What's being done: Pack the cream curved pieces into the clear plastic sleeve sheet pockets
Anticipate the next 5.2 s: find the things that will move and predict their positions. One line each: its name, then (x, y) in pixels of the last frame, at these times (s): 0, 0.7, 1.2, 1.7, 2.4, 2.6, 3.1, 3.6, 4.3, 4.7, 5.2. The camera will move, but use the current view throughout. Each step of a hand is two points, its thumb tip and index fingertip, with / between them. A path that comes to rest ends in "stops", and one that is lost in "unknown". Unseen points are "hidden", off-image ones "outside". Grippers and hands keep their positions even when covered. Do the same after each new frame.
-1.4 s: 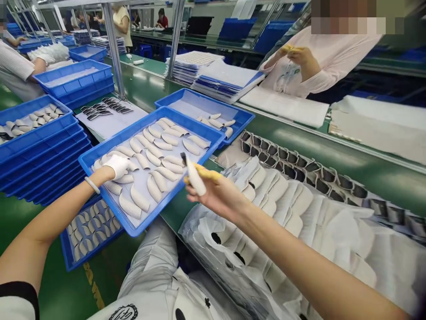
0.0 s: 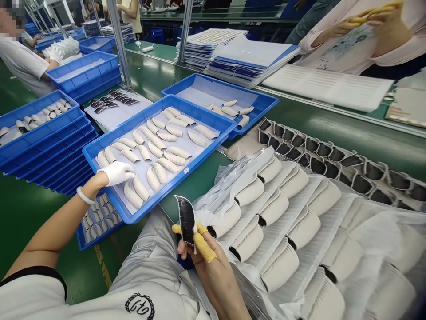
cream curved piece with black inside: (186, 221) (201, 228) (241, 212) (260, 244) (296, 276) (290, 275) (296, 275) (264, 265) (277, 273) (282, 253) (295, 281)
cream curved piece: hidden (167, 165) (201, 217) (235, 231) (268, 260) (267, 265) (273, 254) (248, 257) (259, 267) (263, 240) (274, 272)
left hand: (134, 175)/(134, 175) (167, 163)/(163, 161) (190, 184)/(191, 189) (249, 227)/(248, 195) (301, 232)/(282, 212) (303, 249)/(281, 210) (285, 224)/(283, 213) (275, 232)/(266, 223) (290, 228)/(267, 220) (289, 277)/(279, 213) (310, 235)/(289, 225)
right hand: (195, 229)/(182, 226) (204, 249)/(193, 229) (242, 241)/(227, 213) (271, 280)/(247, 227) (312, 319)/(273, 242) (303, 317)/(271, 244) (307, 283)/(267, 266) (260, 277)/(237, 235) (272, 284)/(236, 245) (278, 288)/(247, 243) (284, 292)/(245, 245)

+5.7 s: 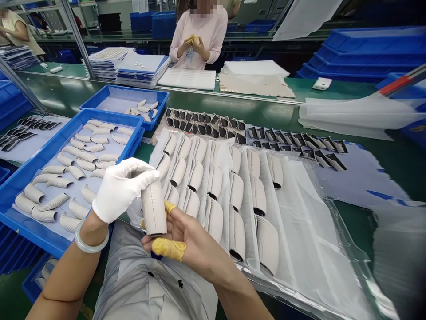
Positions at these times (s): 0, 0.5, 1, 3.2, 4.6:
cream curved piece with black inside: (158, 207) (156, 214) (157, 220) (154, 209) (157, 211)
cream curved piece: (148, 210) (146, 218) (146, 224) (141, 215) (142, 212)
left hand: (156, 173)/(153, 174) (155, 183)/(156, 183) (157, 181)/(155, 184) (151, 171)/(147, 176) (150, 173)/(149, 176)
right hand: (148, 242)/(143, 202) (154, 215)/(147, 209) (145, 221)/(146, 207) (151, 216)/(159, 220) (161, 228)/(162, 220)

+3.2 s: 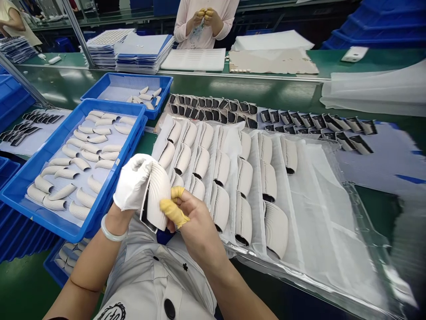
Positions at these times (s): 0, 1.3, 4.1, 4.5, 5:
cream curved piece: (145, 203) (146, 199) (103, 258) (69, 229) (62, 205)
left hand: (154, 158)/(150, 164) (154, 161)/(152, 164) (110, 232)/(112, 229) (50, 206)/(63, 206) (46, 190)/(55, 189)
right hand: (155, 202)/(163, 206) (165, 214)/(167, 207) (182, 177)/(176, 173) (99, 173)/(103, 169) (107, 175)/(109, 169)

